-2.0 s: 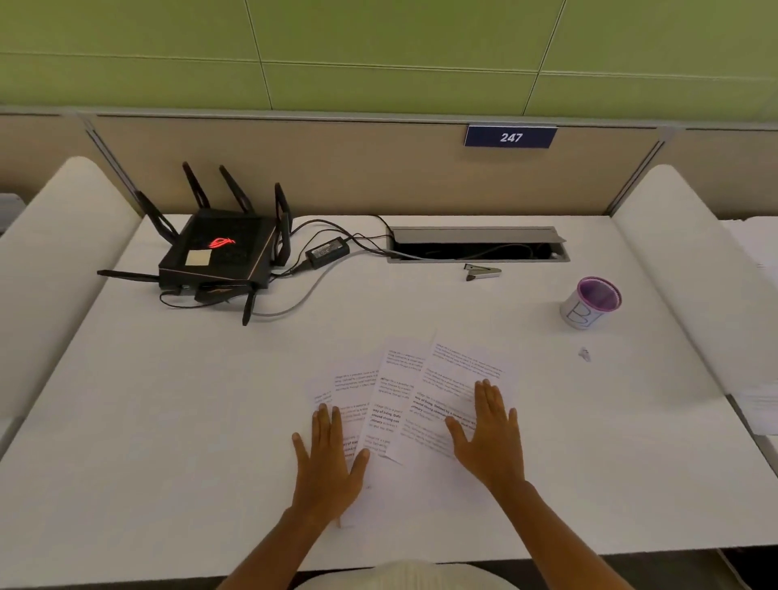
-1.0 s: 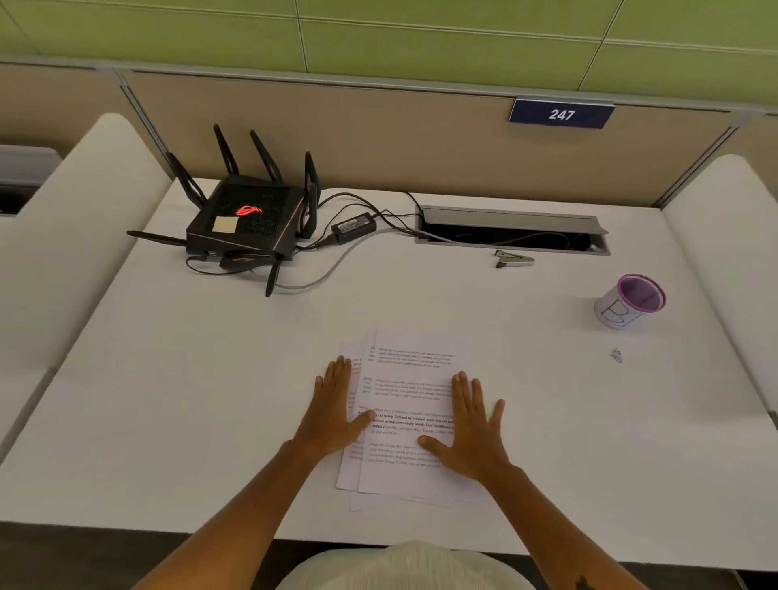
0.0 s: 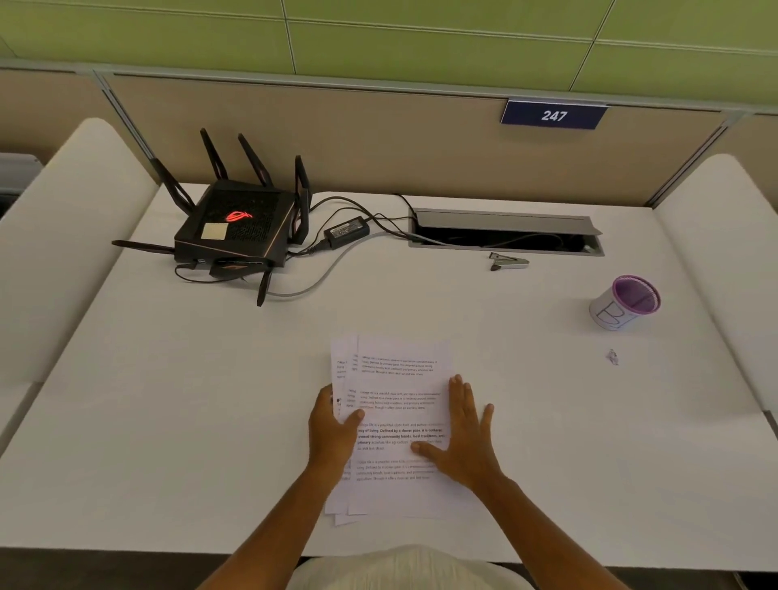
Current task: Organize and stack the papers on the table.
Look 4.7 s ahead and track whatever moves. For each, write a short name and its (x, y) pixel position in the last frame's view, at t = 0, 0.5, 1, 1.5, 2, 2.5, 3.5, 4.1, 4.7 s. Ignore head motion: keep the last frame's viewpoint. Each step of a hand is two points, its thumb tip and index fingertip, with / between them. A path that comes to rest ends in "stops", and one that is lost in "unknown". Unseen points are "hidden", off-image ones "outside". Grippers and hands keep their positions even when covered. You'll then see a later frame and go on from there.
stack of printed paper sheets: (396, 423) (409, 400) (427, 353) (434, 360) (379, 321) (408, 345) (414, 377) (394, 344) (424, 350)
left hand: (362, 411)/(344, 386) (379, 386)/(365, 360) (389, 355)/(369, 325) (400, 363)/(393, 342) (367, 341)/(359, 325) (319, 348)/(309, 330) (356, 385)/(346, 375) (354, 389)/(346, 370) (354, 381)/(344, 352)
right hand: (411, 441)/(456, 380) (438, 391)/(448, 367) (463, 369)/(479, 344) (457, 377)/(468, 354) (464, 382)/(463, 370) (475, 363)/(475, 350) (478, 393)/(478, 383) (439, 376)/(453, 374) (461, 360)/(467, 340)

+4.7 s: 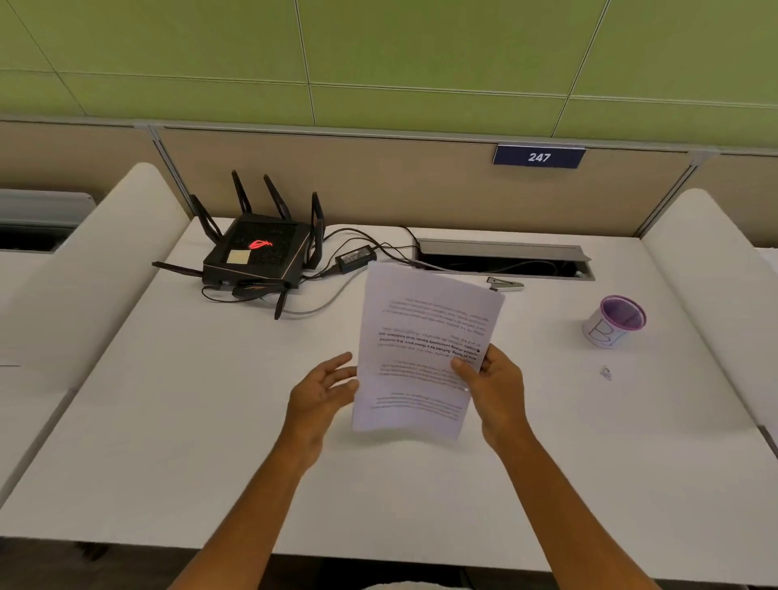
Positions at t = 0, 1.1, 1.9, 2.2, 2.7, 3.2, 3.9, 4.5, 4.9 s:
stack of printed paper sheets: (422, 353) (420, 369) (399, 354) (399, 363) (407, 386) (409, 381) (416, 412) (399, 419) (410, 425)
left hand: (359, 380)/(350, 355) (385, 364)/(386, 359) (319, 366)/(311, 349) (338, 364)/(329, 351) (351, 393)/(342, 383) (347, 411)/(333, 392) (380, 368)/(387, 368) (363, 365)/(372, 375) (375, 370)/(385, 382)
right hand: (455, 362)/(460, 343) (451, 383)/(452, 370) (469, 367)/(467, 359) (475, 366)/(470, 353) (471, 399)/(468, 391) (478, 341)/(469, 339) (428, 346)/(424, 348) (410, 355)/(406, 342) (432, 345)/(435, 343)

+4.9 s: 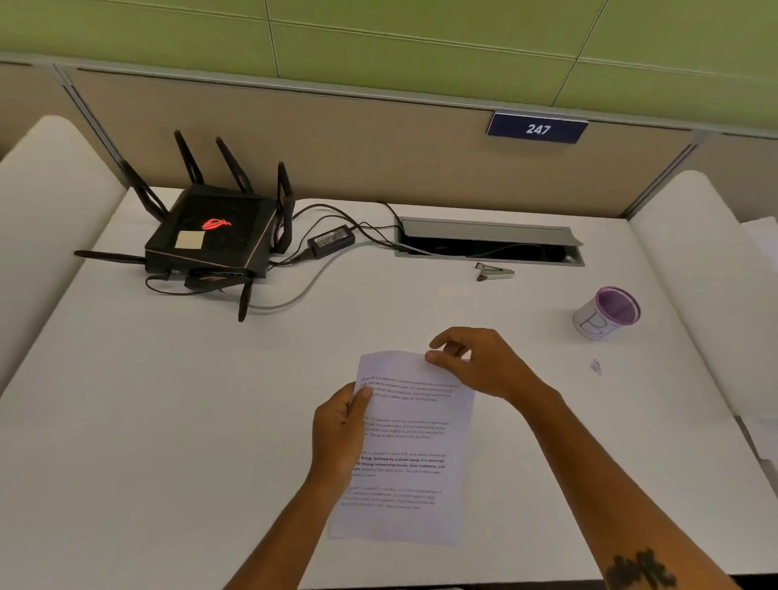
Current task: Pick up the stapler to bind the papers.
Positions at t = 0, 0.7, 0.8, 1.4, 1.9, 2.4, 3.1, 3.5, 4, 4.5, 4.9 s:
stack of printed paper sheets: (407, 448) (436, 445) (435, 446) (432, 452) (412, 448) (388, 463) (386, 470) (385, 473) (374, 475) (381, 475) (380, 471)
small metal stapler: (494, 271) (487, 270) (485, 271) (483, 329) (450, 346) (417, 362) (409, 369) (409, 374) (407, 380) (410, 378) (411, 375)
left hand: (365, 385)/(377, 399) (389, 397)/(400, 396) (389, 398)/(401, 399) (396, 391)/(406, 400) (398, 379)/(396, 399) (386, 387)/(391, 398) (384, 391)/(380, 408) (382, 394)/(378, 408) (417, 404)/(404, 372) (419, 388)/(406, 397) (409, 403)/(400, 374)
right hand: (430, 354)/(433, 350) (490, 285)/(483, 258) (490, 284)/(482, 263) (473, 320)/(464, 313) (438, 363)/(426, 338) (406, 381)/(393, 352) (402, 388)/(393, 370) (405, 390)/(395, 375) (407, 388)/(393, 378) (423, 377)/(413, 381) (413, 381)/(401, 377)

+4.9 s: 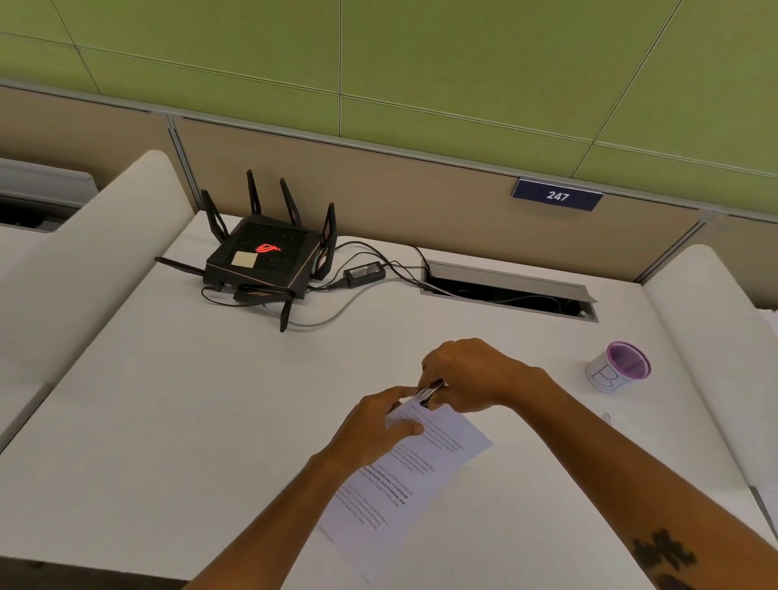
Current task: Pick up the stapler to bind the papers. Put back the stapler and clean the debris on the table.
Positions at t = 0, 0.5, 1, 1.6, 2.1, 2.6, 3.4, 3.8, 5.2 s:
stack of printed paper sheets: (391, 480) (397, 474) (410, 437) (432, 358) (408, 345) (427, 344) (408, 393) (403, 364) (395, 346)
small metal stapler: (429, 392) (446, 355) (452, 396) (436, 394) (483, 378) (486, 378) (497, 403) (470, 364) (462, 330)
left hand: (425, 418)/(418, 393) (399, 410)/(396, 408) (395, 398)/(397, 386) (421, 399)/(419, 362) (445, 415)/(396, 347) (417, 410)/(397, 359) (380, 382)/(379, 363) (379, 350)/(367, 322) (372, 340)/(360, 319)
right hand: (431, 397)/(420, 393) (432, 375)/(428, 346) (424, 396)/(434, 384) (409, 377)/(419, 362) (451, 359)/(458, 373) (451, 354)/(451, 363) (468, 396)/(471, 397) (452, 364)/(451, 366) (456, 335)/(455, 331)

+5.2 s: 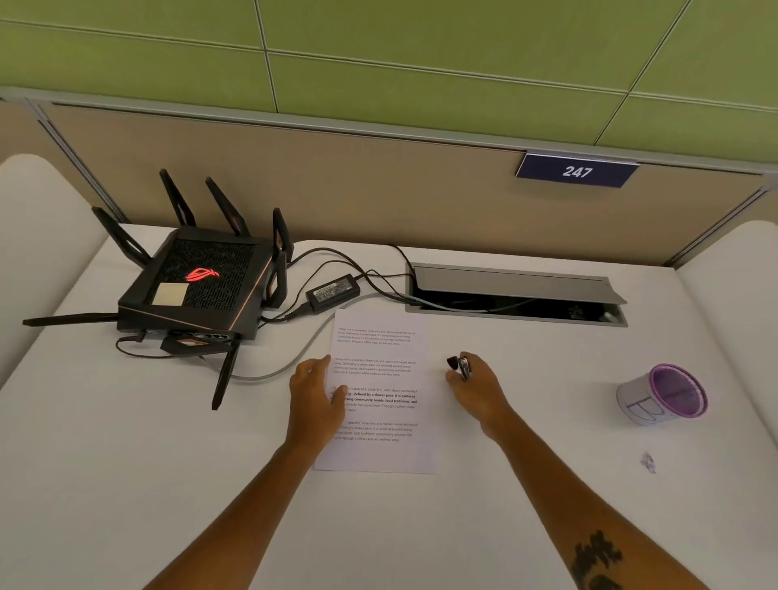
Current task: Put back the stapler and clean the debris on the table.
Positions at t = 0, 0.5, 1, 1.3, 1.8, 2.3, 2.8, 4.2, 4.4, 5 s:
small metal stapler: (462, 366) (508, 336) (512, 330) (511, 330) (519, 335) stops
left hand: (346, 388)/(329, 359) (349, 424)/(332, 388) (347, 422)/(333, 388) (347, 422)/(333, 388) (351, 423)/(329, 389) (396, 418)/(359, 372) (440, 447)/(409, 394) (552, 507)/(522, 455) stops
right hand: (454, 373)/(452, 366) (514, 343)/(509, 324) (517, 337)/(511, 305) (522, 341)/(511, 316) (520, 349)/(525, 313) (528, 379)/(545, 346) (562, 438)/(584, 401) (647, 479)/(646, 445) (656, 480)/(636, 454) (673, 488)/(657, 484)

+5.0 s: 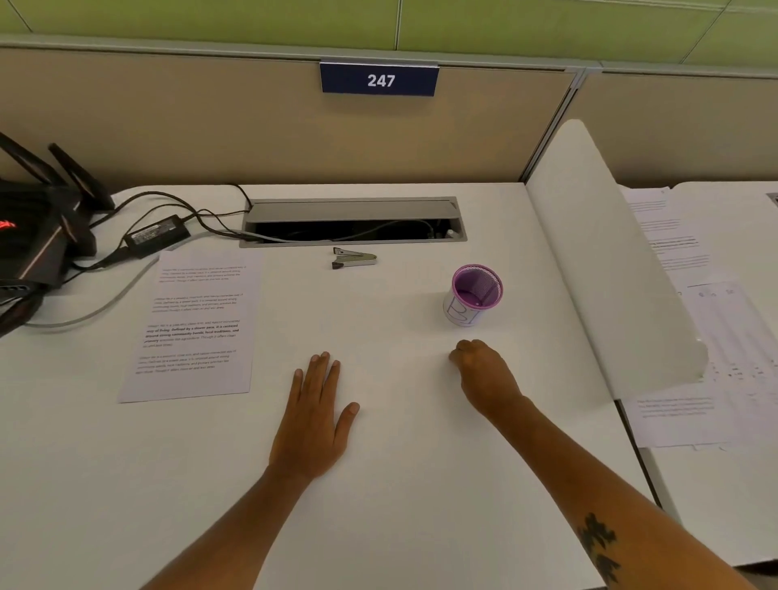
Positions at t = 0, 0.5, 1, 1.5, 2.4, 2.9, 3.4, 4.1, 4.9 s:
small paper scraps: hidden (485, 350) (498, 299) (484, 274) (469, 298) stops
right hand: (479, 376)/(465, 375) (479, 358)/(473, 352) (501, 297)/(501, 291) (490, 273)/(489, 268) (495, 353)/(486, 342) (473, 379)/(468, 367) (469, 366)/(462, 349) (465, 373)/(451, 368) (477, 357)/(478, 347)

